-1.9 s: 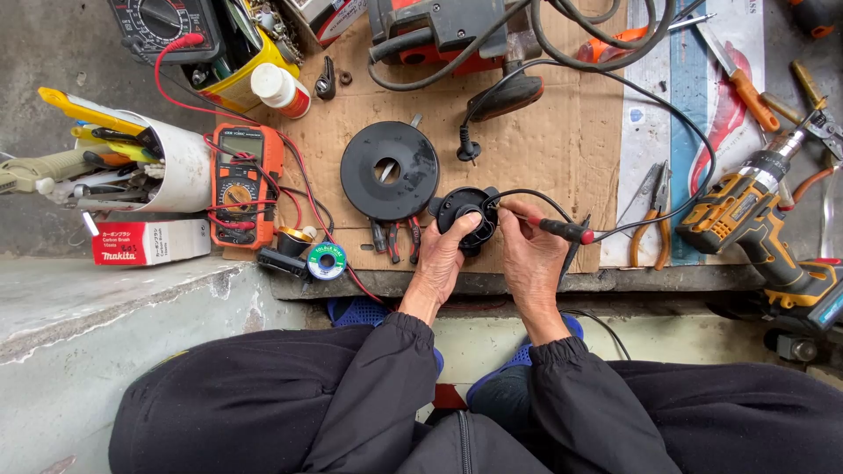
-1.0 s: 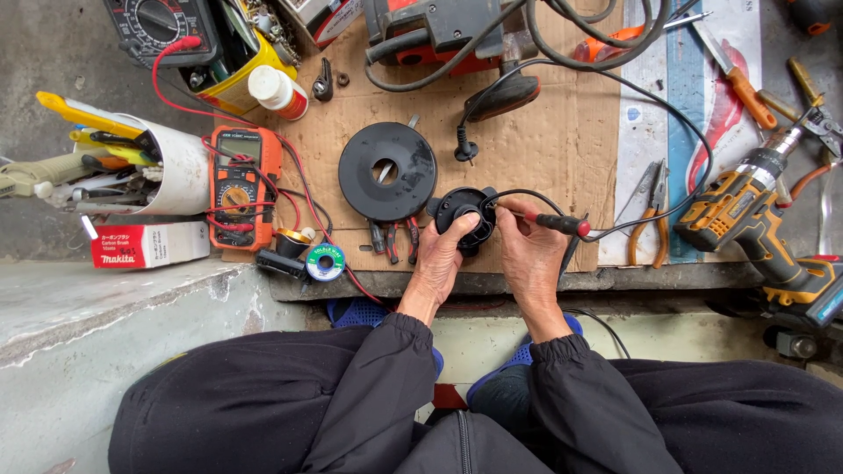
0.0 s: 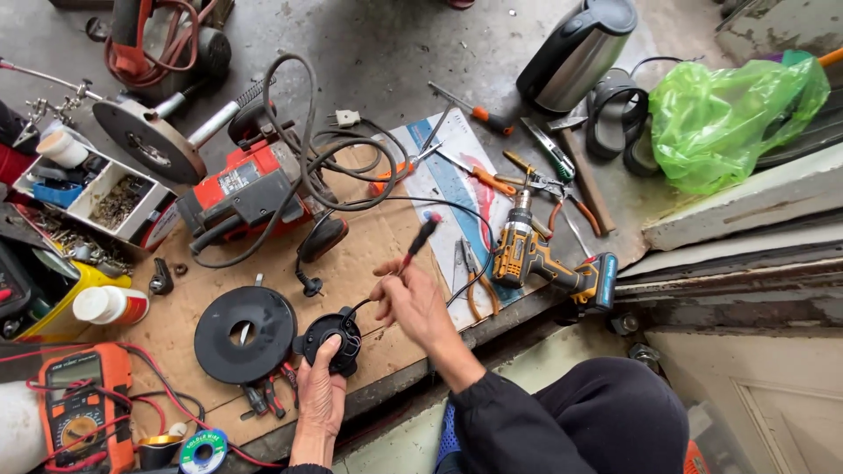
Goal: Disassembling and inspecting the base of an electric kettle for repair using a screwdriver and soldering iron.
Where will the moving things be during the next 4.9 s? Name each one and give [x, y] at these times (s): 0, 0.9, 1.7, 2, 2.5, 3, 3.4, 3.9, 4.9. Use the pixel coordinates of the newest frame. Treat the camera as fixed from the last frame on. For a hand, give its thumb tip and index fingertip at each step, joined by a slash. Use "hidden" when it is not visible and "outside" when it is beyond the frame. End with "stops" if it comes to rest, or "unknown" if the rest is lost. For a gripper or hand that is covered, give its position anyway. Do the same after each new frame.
clear tester screwdriver with red cap: [539, 226] hidden [436, 342] [397, 319] [407, 322] [418, 316] [413, 310] [393, 305] [390, 308]
right hand: [389, 280]/[373, 278] [535, 219]/[535, 214] [449, 337]/[414, 329] [383, 327]/[380, 317] [375, 320]/[377, 315] [382, 318]/[384, 318] [377, 314]/[380, 315] [360, 313]/[368, 314] [357, 316]/[360, 313]

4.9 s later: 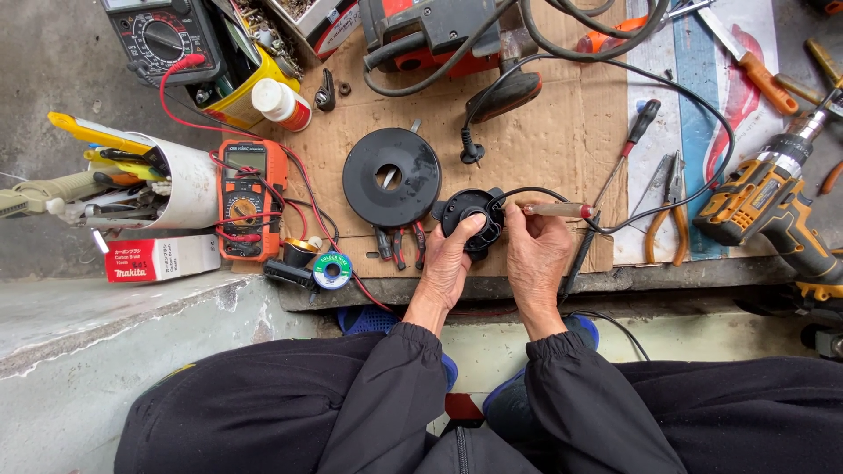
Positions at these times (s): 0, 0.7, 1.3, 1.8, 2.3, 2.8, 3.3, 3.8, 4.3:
black round kettle base connector with cord: [470, 220] [469, 241] [466, 235] [458, 227] [458, 220] [460, 218] [456, 239] stops
clear tester screwdriver with red cap: [551, 209] [537, 238] [531, 220] [515, 190] [519, 194] [546, 182] [569, 204] [561, 206] [551, 218]
left hand: [489, 213]/[476, 206] [480, 236]/[480, 217] [475, 225]/[473, 209] [467, 215]/[452, 203] [464, 208]/[451, 190] [461, 212]/[443, 178] [469, 228]/[458, 211] [467, 228]/[453, 217] [471, 227]/[459, 216]
right hand: [508, 204]/[513, 203] [512, 230]/[509, 230] [505, 222]/[513, 226] [491, 199]/[500, 197] [492, 202]/[501, 206] [506, 188]/[513, 186] [510, 204]/[524, 203] [501, 203]/[517, 202] [493, 211]/[506, 211]

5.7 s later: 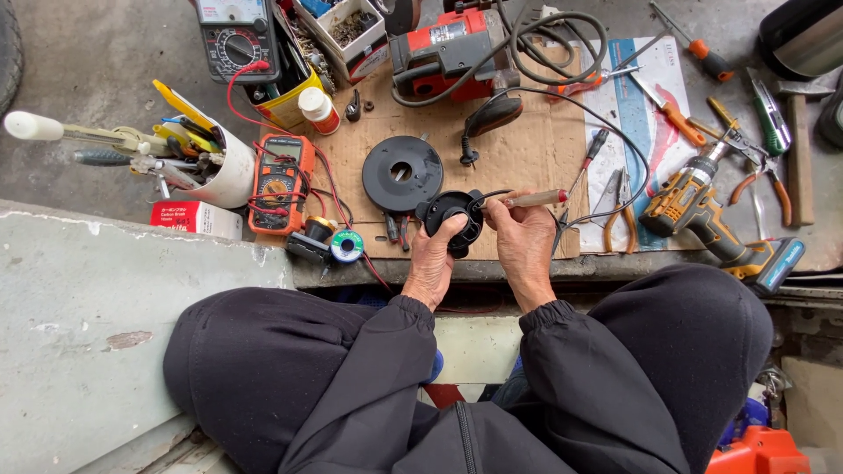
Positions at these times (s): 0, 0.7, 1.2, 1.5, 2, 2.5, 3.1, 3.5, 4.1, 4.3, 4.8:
clear tester screwdriver with red cap: [531, 200] [521, 208] [522, 206] [526, 208] [530, 208] [531, 209] [514, 210] [509, 212] [499, 196] [513, 197] [514, 196]

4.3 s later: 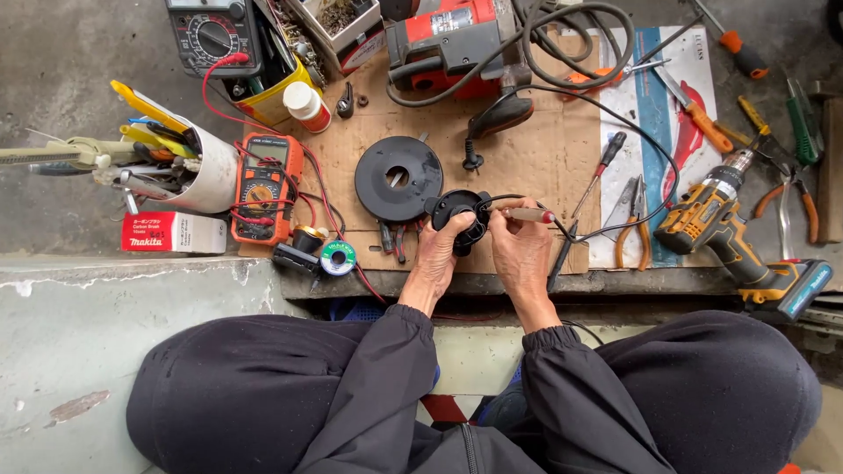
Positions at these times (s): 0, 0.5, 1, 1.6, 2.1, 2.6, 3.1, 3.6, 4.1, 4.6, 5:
black round kettle base connector with cord: [460, 217] [460, 218] [459, 218] [459, 221] [458, 223] [458, 224] [461, 223] [462, 225] [460, 226] [459, 224] [450, 178]
clear tester screwdriver with red cap: [519, 213] [520, 212] [514, 216] [514, 215] [510, 220] [498, 230] [507, 228] [516, 222] stops
left hand: [479, 213]/[464, 201] [476, 213]/[463, 204] [476, 213]/[464, 209] [477, 213]/[465, 210] [477, 216]/[466, 213] [475, 217]/[464, 216] [477, 218]/[465, 215] [478, 220]/[466, 216] [479, 221]/[466, 216] [476, 217]/[466, 213] [460, 166]/[448, 167]
right hand: [495, 214]/[499, 209] [494, 213]/[498, 206] [491, 214]/[494, 207] [490, 216]/[494, 210] [490, 218]/[489, 212] [484, 226]/[483, 216] [490, 226]/[492, 214] [494, 221]/[496, 216] [492, 221]/[493, 217] [495, 220]/[498, 215] [515, 251]/[514, 249]

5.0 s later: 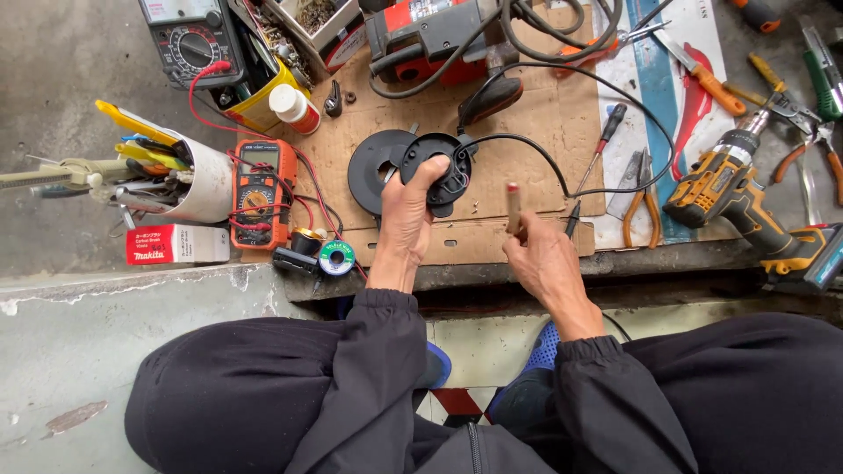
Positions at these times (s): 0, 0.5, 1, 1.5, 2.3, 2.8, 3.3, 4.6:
black round kettle base connector with cord: [436, 170] [463, 230] [469, 258] [459, 261] [454, 277] [465, 271] [471, 269] [464, 261]
clear tester screwdriver with red cap: [514, 211] [536, 196] stops
left hand: [445, 156]/[434, 158] [460, 212]/[460, 208] [463, 240]/[462, 239] [456, 245]/[452, 245] [484, 276]/[458, 266] [486, 286]/[475, 273] [458, 293]/[461, 253] [456, 267]/[467, 245]
right hand: [511, 239]/[511, 237] [514, 231]/[501, 218] [489, 266]/[488, 242] [487, 267]/[492, 238] [473, 303]/[496, 259] [481, 293]/[488, 261] [484, 291]/[491, 255] [479, 271]/[490, 245]

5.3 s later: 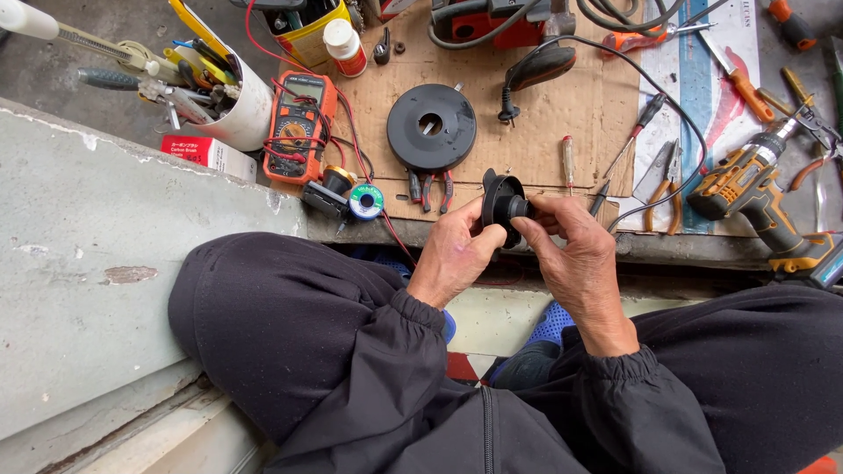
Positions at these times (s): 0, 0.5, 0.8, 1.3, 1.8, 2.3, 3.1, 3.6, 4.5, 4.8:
black round kettle base connector with cord: [503, 208] [506, 209] [506, 209] [492, 210] [491, 205] [496, 190] [495, 194] [490, 192] stops
left hand: [497, 237]/[509, 227] [498, 240]/[512, 224] [498, 239]/[513, 217] [510, 222]/[488, 196] [500, 193]/[485, 185] [509, 185]/[489, 172] [513, 200]/[487, 177] [512, 195]/[484, 178] [505, 197]/[479, 184] [503, 195]/[476, 181]
right hand: [516, 218]/[530, 194] [521, 221]/[534, 196] [520, 219]/[535, 194] [504, 228]/[508, 198] [568, 206]/[557, 201] [518, 215]/[516, 204] [518, 216]/[515, 215] [517, 210]/[511, 208] stops

